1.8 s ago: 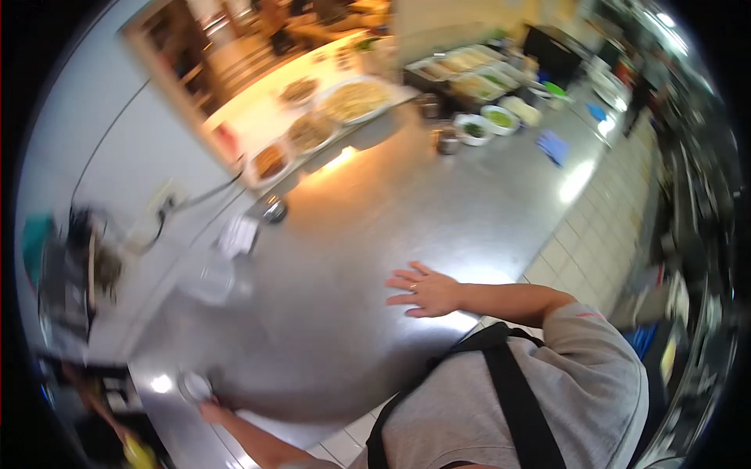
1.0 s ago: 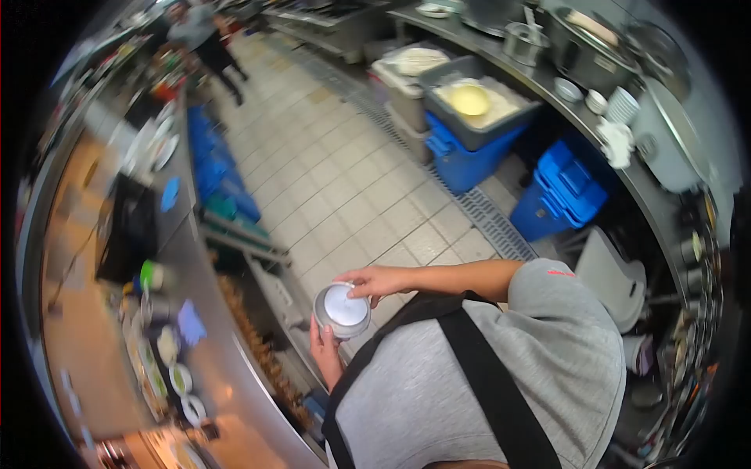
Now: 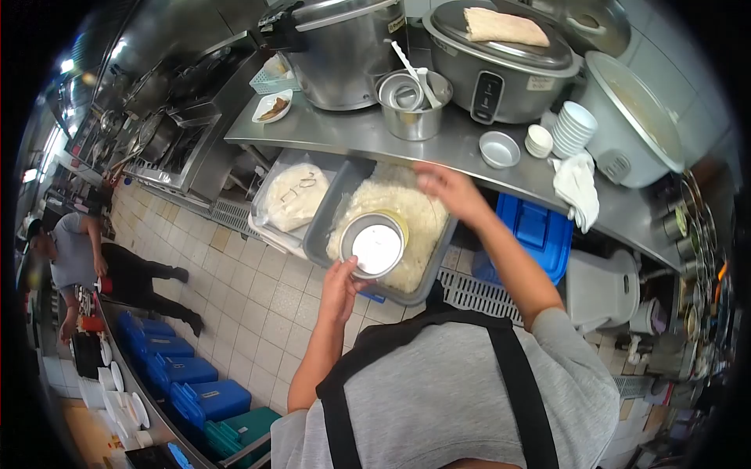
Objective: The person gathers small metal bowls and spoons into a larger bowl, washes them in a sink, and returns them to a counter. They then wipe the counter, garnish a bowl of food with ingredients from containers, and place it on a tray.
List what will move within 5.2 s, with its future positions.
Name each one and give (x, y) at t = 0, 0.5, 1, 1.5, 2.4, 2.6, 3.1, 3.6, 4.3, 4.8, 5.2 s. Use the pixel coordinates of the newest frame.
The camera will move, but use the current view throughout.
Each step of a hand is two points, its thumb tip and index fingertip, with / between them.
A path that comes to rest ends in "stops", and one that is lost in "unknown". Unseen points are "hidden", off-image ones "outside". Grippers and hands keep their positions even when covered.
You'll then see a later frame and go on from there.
small metal bowl: (373, 245) (396, 86) (403, 97) (395, 68) (400, 65) (394, 64) (370, 70) (362, 78) hidden hidden hidden
small metal bowl: (500, 149) (500, 149) (500, 149) (494, 157) (402, 78) (396, 79) hidden hidden hidden hidden hidden
small metal bowl: hidden hidden hidden (406, 105) (406, 105) (406, 105) (403, 103) (403, 77) (366, 67) (370, 68) (380, 67)
left hand: (353, 256)/(359, 250) (380, 74)/(376, 69) (395, 87)/(393, 86) (383, 62)/(385, 60) (388, 61)/(389, 60) (382, 64)/(382, 67) (361, 69)/(364, 75) (350, 71)/(354, 79) (338, 61)/(355, 76) (351, 57)/(361, 75) (347, 66)/(360, 80)
right hand: (421, 182)/(416, 167) (444, 77)/(438, 71) (496, 98)/(492, 92) (513, 145)/(508, 137) (428, 66)/(426, 61) (419, 64)/(417, 61) (406, 94)/(404, 92) (409, 72)/(414, 61) (385, 59)/(392, 64) (388, 60)/(381, 52) (395, 69)/(387, 65)

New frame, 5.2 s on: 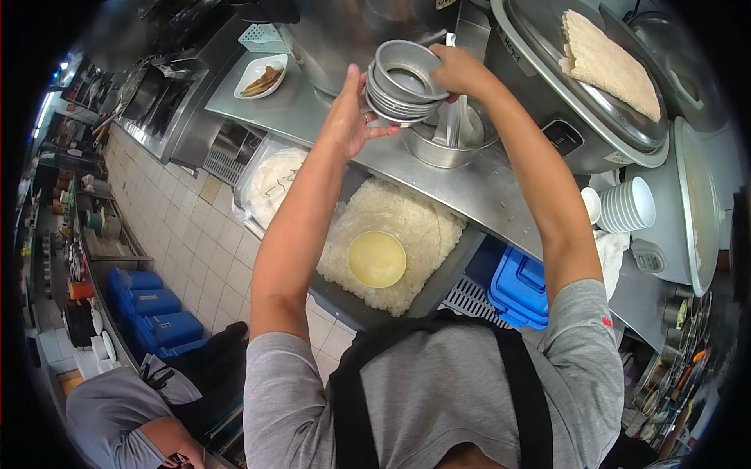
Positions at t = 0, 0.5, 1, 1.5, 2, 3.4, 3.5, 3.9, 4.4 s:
small metal bowl: hidden hidden hidden hidden hidden (366, 125) (366, 125) (368, 122) (360, 108)
small metal bowl: (411, 72) (382, 83) (366, 80) (368, 85) (352, 124) (311, 116) stops
round metal disc: hidden hidden hidden (426, 115) (417, 65) (430, 96) stops
left hand: (354, 66)/(375, 79) (351, 79)/(362, 87) (332, 80)/(353, 85) (331, 85)/(348, 88) (332, 121)/(338, 126) (305, 125)/(300, 124) (317, 111)/(303, 105) (337, 117)/(336, 111) (331, 104)/(327, 100)
right hand: (434, 76)/(423, 63) (424, 68)/(420, 71) (433, 117)/(433, 114) (439, 125)/(439, 117) (435, 54)/(439, 56) (441, 89)/(434, 80) (442, 87)/(435, 79) (442, 93)/(441, 83) (444, 92)/(443, 85)

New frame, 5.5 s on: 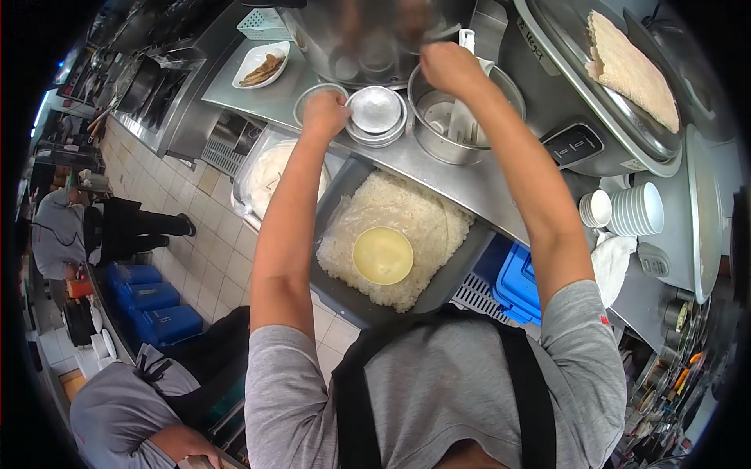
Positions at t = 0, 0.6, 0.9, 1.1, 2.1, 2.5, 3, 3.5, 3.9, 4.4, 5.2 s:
small metal bowl: (374, 110) (373, 110) (372, 104) (350, 86) (320, 104) (318, 106) (318, 106) (318, 106) (318, 106) hidden hidden
small metal bowl: hidden hidden hidden (375, 114) (375, 114) (378, 112) (377, 114) (368, 104) (370, 99) (317, 93) (313, 96)
left hand: (347, 109)/(343, 107) (349, 105)/(343, 97) (344, 104)/(339, 99) (328, 93)/(325, 86) (303, 111)/(292, 94) (358, 93)/(362, 82) (349, 91)/(350, 87) (332, 94)/(333, 89) (340, 92)/(342, 87) (330, 89)/(310, 64) (444, 104)/(430, 92)
right hand: (429, 65)/(429, 64) (446, 114)/(435, 101) (452, 124)/(447, 119) (454, 132)/(452, 119) (409, 67)/(407, 59) (453, 122)/(452, 126) (467, 129)/(458, 114) (470, 140)/(459, 121) (467, 148)/(455, 125) (463, 147)/(458, 128) (457, 97)/(449, 96)

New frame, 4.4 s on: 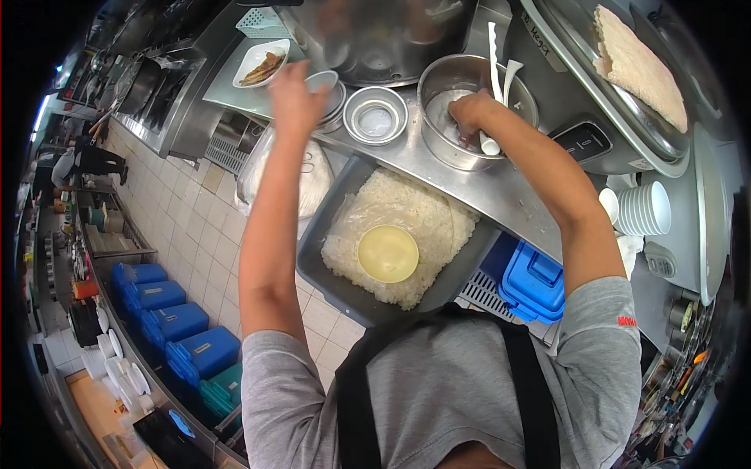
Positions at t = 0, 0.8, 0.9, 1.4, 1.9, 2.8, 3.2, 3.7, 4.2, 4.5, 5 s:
small metal bowl: (317, 91) (314, 95) (314, 95) (314, 95) (315, 96) (373, 113) (375, 109) (375, 109) (377, 112) (368, 101) (473, 110)
round metal disc: (447, 113) (455, 109) (445, 92) (378, 119) (372, 122) hidden hidden hidden hidden hidden hidden
bunch of white serving spoons: (499, 84) (499, 84) (499, 84) (499, 84) (472, 92) (484, 104) (475, 99) (505, 96) (498, 90) (498, 94) (523, 86)
left hand: (330, 88)/(309, 62) (447, 101)/(433, 89) (431, 86)/(422, 82) (372, 115)/(360, 105) (304, 115)/(282, 104) (355, 124)/(350, 115) (451, 132)/(447, 120) (481, 97)/(474, 98) (346, 105)/(336, 95) (348, 110)/(346, 107) (448, 89)/(442, 81)
right hand: (468, 145)/(463, 125) (461, 94)/(453, 92) (463, 83)/(451, 84) (452, 119)/(448, 114) (469, 101)/(454, 81) (523, 126)/(522, 118) (463, 100)/(484, 95) (487, 104)/(489, 97) (478, 83)/(492, 84) (479, 78)/(495, 82) (503, 75)/(518, 86)

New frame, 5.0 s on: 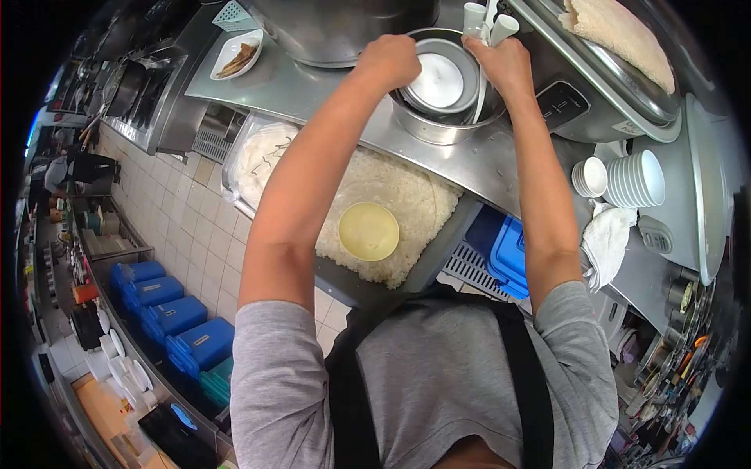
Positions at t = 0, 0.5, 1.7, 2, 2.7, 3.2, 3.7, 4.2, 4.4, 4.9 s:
large steel pot: (446, 89) (446, 89) (251, 420) (283, 466) outside (278, 457) (150, 354) (99, 254) (90, 227) (80, 215)
small metal bowl: (438, 77) (424, 88) (256, 417) (292, 466) outside (284, 461) (158, 360) (104, 259) (94, 231) (83, 219)
bunch of white serving spoons: (487, 49) (450, 55) (233, 421) outside outside (265, 460) (138, 355) (90, 251) (84, 223) (75, 212)
small spoon: hidden hidden (230, 342) (220, 413) outside hidden hidden hidden hidden hidden
left hand: (410, 59)/(405, 52) (402, 100)/(399, 105) (271, 427)/(264, 413) (307, 468)/(303, 461) outside (298, 466)/(296, 464) (168, 368)/(169, 362) (109, 269)/(111, 266) (102, 240)/(104, 236) (88, 226)/(90, 224)
right hand: (464, 39)/(485, 50) (458, 41)/(476, 29) (233, 347)/(234, 338) (220, 412)/(222, 408) outside (230, 388)/(230, 387) (155, 292)/(154, 289) (96, 236)/(98, 230) (90, 213)/(93, 206) (84, 201)/(83, 198)

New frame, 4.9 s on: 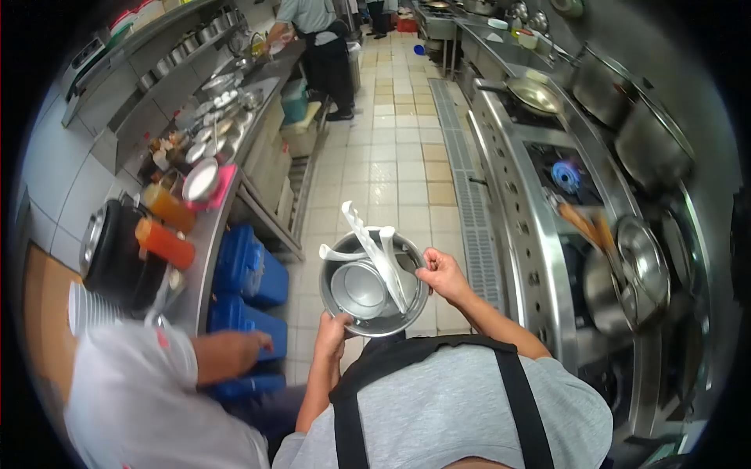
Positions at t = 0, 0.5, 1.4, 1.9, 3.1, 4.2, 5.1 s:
large steel pot: (374, 281) (381, 117) (435, 36) (489, 30) (525, 90) (527, 81) (527, 81)
small metal bowl: (360, 288) (371, 124) (430, 38) (485, 31) (522, 89) stops
bunch of white serving spoons: (375, 252) (385, 96) (442, 28) (495, 24) (532, 87) (533, 82) (537, 74)
chrome faucet handle: hidden hidden (547, 49) (547, 49) (553, 62) stops
left hand: (349, 319)/(351, 306) (361, 127)/(363, 126) (420, 33)/(421, 35) (477, 26)/(479, 29) (518, 78)/(522, 81) (537, 76)/(540, 79) (525, 85)/(531, 89)
right hand: (415, 274)/(427, 272) (410, 105)/(414, 104) (448, 34)/(451, 33) (498, 28)/(500, 29) (552, 57)/(554, 59) (532, 81)/(537, 88) (534, 73)/(539, 76)

